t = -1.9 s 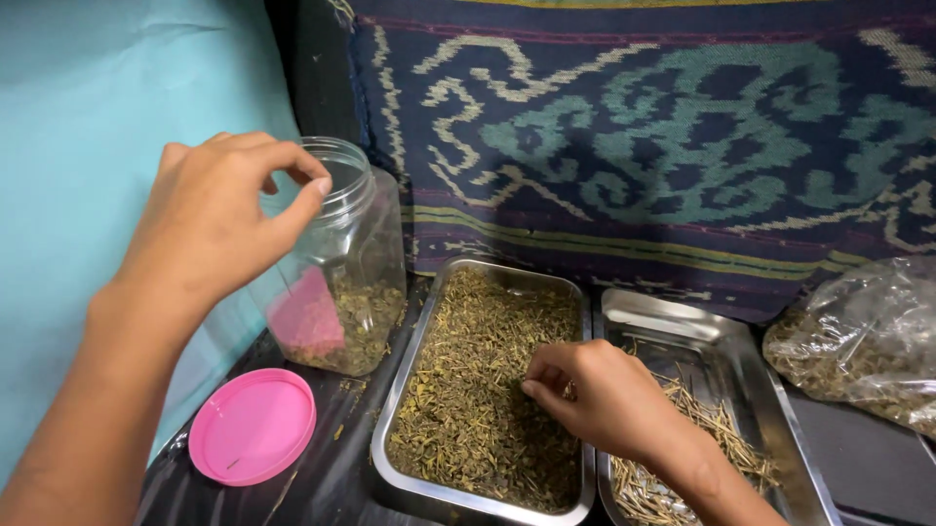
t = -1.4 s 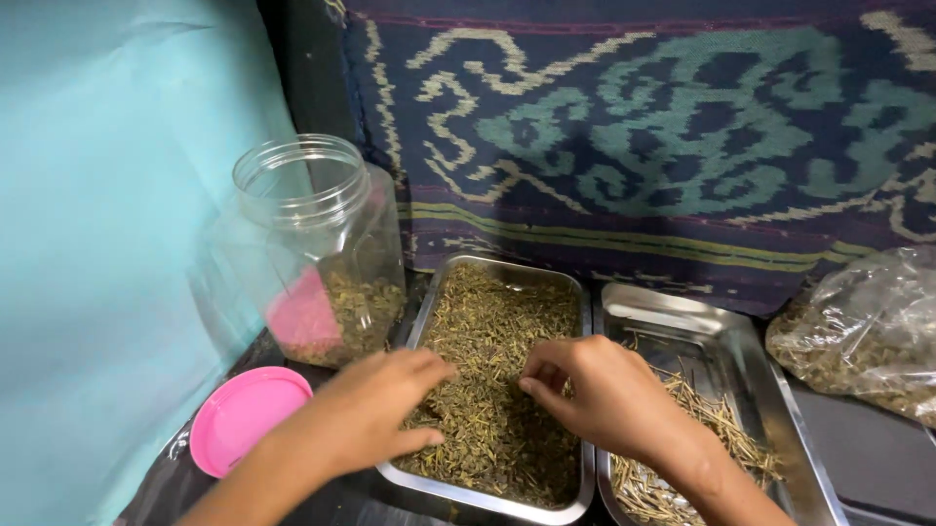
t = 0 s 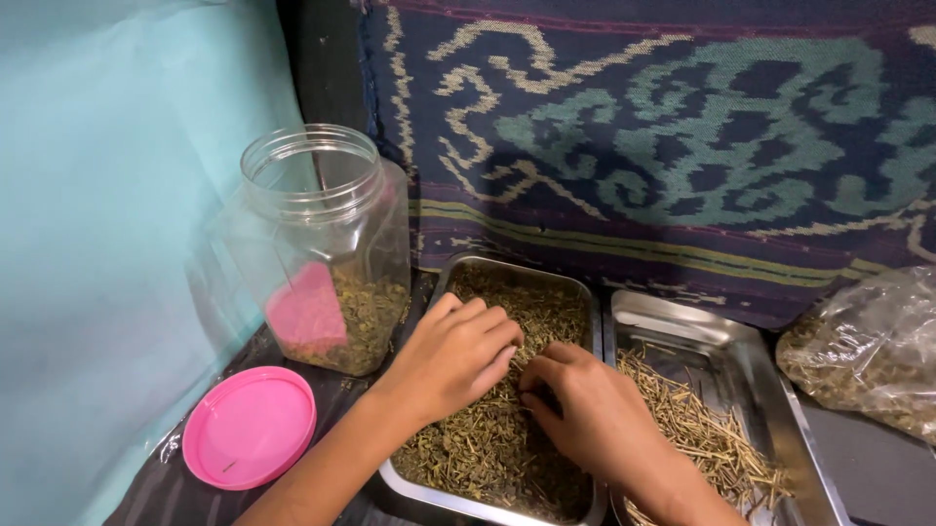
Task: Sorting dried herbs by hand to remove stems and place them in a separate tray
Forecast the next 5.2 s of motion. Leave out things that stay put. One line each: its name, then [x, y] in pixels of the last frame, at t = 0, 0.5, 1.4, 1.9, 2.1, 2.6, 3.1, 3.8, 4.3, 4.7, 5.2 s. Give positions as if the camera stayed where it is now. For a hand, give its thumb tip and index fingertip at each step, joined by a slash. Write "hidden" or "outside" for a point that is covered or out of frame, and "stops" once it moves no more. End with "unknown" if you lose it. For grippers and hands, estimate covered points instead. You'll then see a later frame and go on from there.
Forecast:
small dried herb stem: hidden [532, 374] [666, 373] hidden hidden hidden hidden hidden hidden hidden hidden
small dried herb stem: hidden hidden hidden hidden hidden hidden hidden [531, 365] [552, 356] [540, 359] [675, 367]
left hand: [513, 352]/[511, 344] [522, 382]/[514, 374] [513, 346]/[507, 344] [500, 370]/[495, 368] [489, 344]/[495, 335] [487, 332]/[489, 330] [487, 331]/[489, 328] [527, 356]/[522, 356] [523, 349]/[515, 350] [536, 362]/[531, 354] [499, 341]/[495, 336]
right hand: [534, 402]/[528, 391] [546, 381]/[542, 376] [674, 376]/[681, 389] [569, 412]/[556, 371] [505, 475]/[478, 397] [522, 401]/[506, 376] [477, 434]/[487, 430] [537, 376]/[536, 381] [551, 360]/[549, 367] [543, 369]/[541, 369] [682, 372]/[679, 381]

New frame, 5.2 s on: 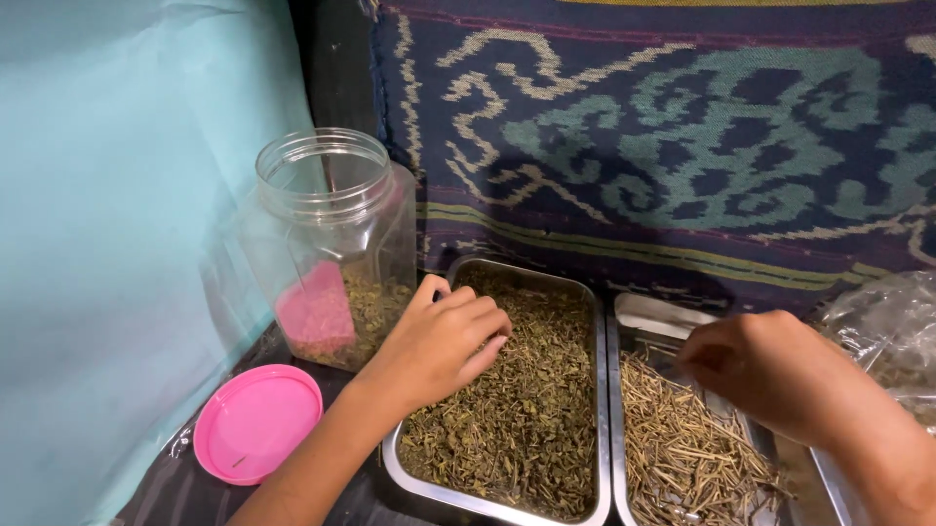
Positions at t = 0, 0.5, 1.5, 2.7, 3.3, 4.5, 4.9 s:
small dried herb leaf: hidden hidden hidden hidden [551, 365] [471, 268] [347, 165]
left hand: [504, 339]/[500, 335] [517, 354]/[518, 346] [532, 406]/[539, 378] [531, 377]/[528, 369] [544, 369]/[546, 361] [461, 278]/[468, 271] [335, 171]/[343, 175]
right hand: [685, 370]/[681, 379] [558, 395]/[536, 383] [625, 368]/[608, 362] [552, 431]/[551, 417] [559, 370]/[559, 377] [574, 341]/[571, 353] [574, 347]/[571, 361]

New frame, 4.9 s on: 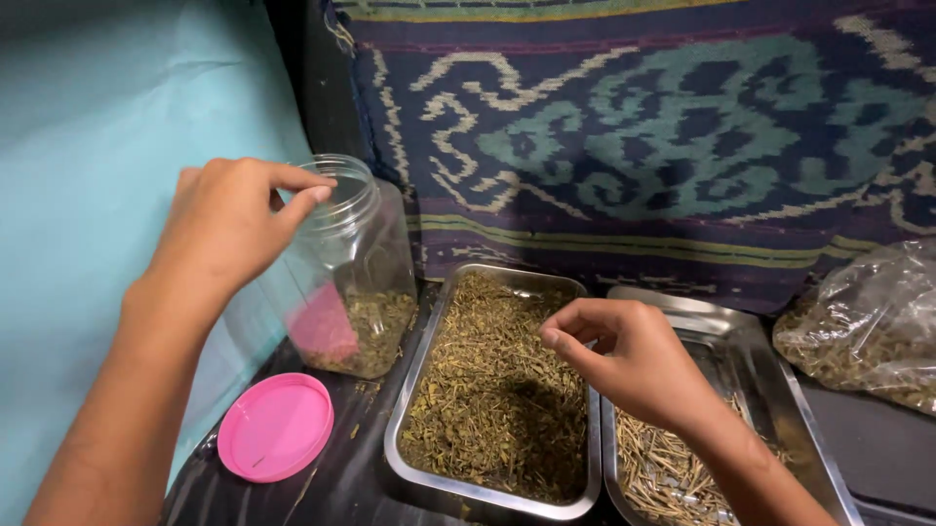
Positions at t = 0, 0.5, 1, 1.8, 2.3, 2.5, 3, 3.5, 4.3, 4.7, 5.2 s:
small dried herb sprig: hidden hidden hidden hidden hidden hidden hidden [533, 371] [529, 350] [549, 340] hidden
left hand: [319, 193]/[329, 196] [489, 262]/[502, 260] [478, 306]/[490, 292] [455, 293]/[468, 279] [469, 307]/[478, 297] [499, 355]/[502, 347] [506, 366]/[488, 368] [530, 378]/[524, 356] [525, 348]/[513, 349] [520, 347]/[510, 351] [504, 319]/[497, 323]
right hand: [544, 335]/[544, 349] [542, 363]/[534, 351] [525, 440]/[488, 371] [469, 434]/[445, 383] [489, 354]/[484, 333] [523, 354]/[520, 349] [518, 395]/[514, 377] [544, 375]/[536, 372] [536, 359]/[530, 360] [551, 344]/[548, 346] [559, 364]/[552, 361]

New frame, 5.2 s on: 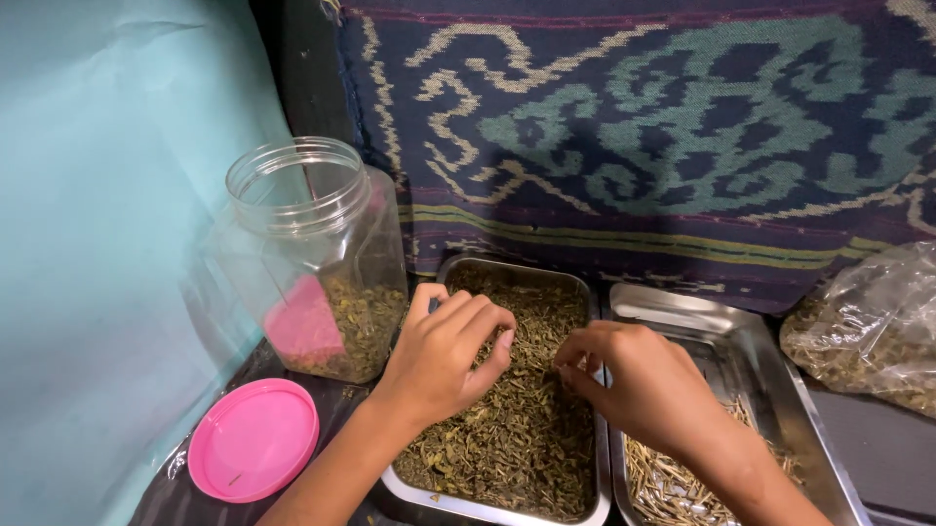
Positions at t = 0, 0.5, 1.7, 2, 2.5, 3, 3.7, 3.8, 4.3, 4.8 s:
small dried herb stem: hidden hidden [576, 356] [669, 345] hidden hidden hidden hidden hidden hidden
small dried herb stem: hidden hidden hidden hidden hidden [533, 381] [643, 369] hidden hidden hidden
small dried herb sprig: hidden hidden hidden hidden hidden hidden hidden hidden [549, 370] [647, 381]
left hand: [511, 328]/[503, 332] [515, 333]/[509, 334] [525, 360]/[520, 349] [512, 366]/[506, 361] [511, 393]/[508, 382] [528, 384]/[520, 377] [513, 378]/[519, 366] [514, 377]/[512, 369] [540, 374]/[539, 364] [511, 343]/[509, 341]
right hand: [567, 374]/[559, 370] [553, 392]/[551, 393] [578, 366]/[572, 367] [688, 354]/[669, 355] [608, 383]/[595, 378] [543, 387]/[540, 387] [649, 380]/[633, 368] [643, 388]/[624, 377] [554, 383]/[543, 360] [672, 380]/[683, 401]

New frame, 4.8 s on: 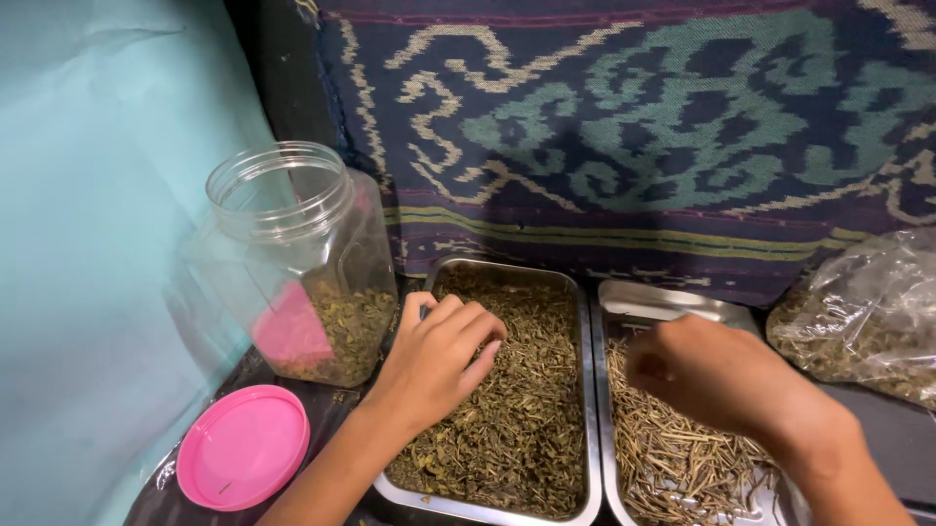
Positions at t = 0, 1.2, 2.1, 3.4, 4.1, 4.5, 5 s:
small dried herb leaf: hidden hidden [545, 396] [440, 277] hidden hidden hidden
left hand: [498, 342]/[495, 340] [502, 346]/[496, 347] [536, 406]/[537, 385] [433, 263]/[438, 279] [349, 222]/[362, 223] [498, 453]/[498, 441] [512, 371]/[533, 357]
right hand: [658, 374]/[668, 394] [575, 397]/[578, 410] [555, 404]/[550, 402] [545, 439]/[542, 426] [546, 442]/[543, 432] stops

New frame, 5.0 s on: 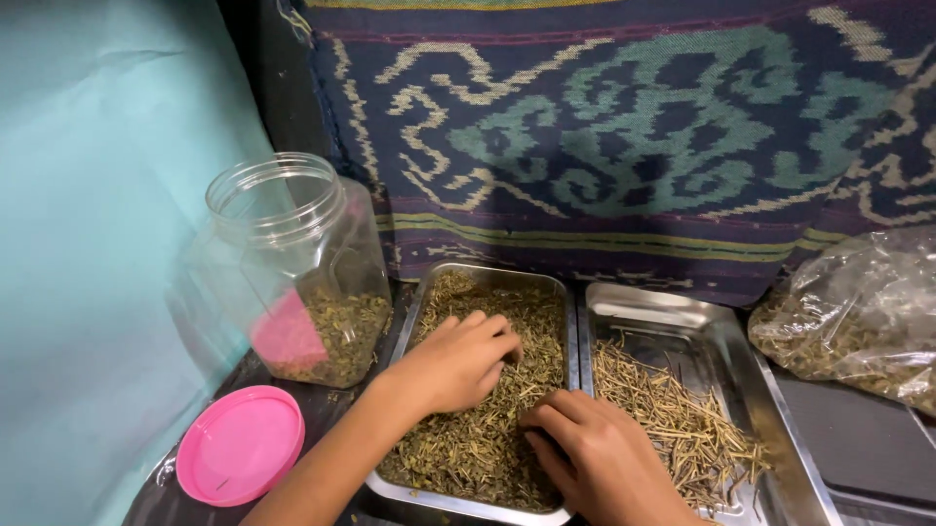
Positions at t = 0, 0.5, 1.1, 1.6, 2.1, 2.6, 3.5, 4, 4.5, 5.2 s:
small leafy dried herb piece: hidden hidden hidden hidden hidden [517, 332] [511, 339] [473, 284] [269, 184] hidden
left hand: [497, 368]/[518, 355] [498, 369]/[512, 353] [489, 345]/[484, 336] [489, 343]/[488, 335] [499, 336]/[501, 327] [482, 319]/[479, 313] [513, 347]/[510, 336] [465, 296]/[471, 279] [256, 197]/[263, 184] [484, 406]/[494, 391]
right hand: [525, 436]/[525, 429] [524, 433]/[522, 424] [546, 366]/[549, 349] [541, 348]/[540, 337] [523, 337]/[521, 317] [525, 336]/[522, 327] [513, 341]/[519, 341] [506, 417]/[502, 413] [511, 421]/[509, 416] [515, 426]/[511, 419]

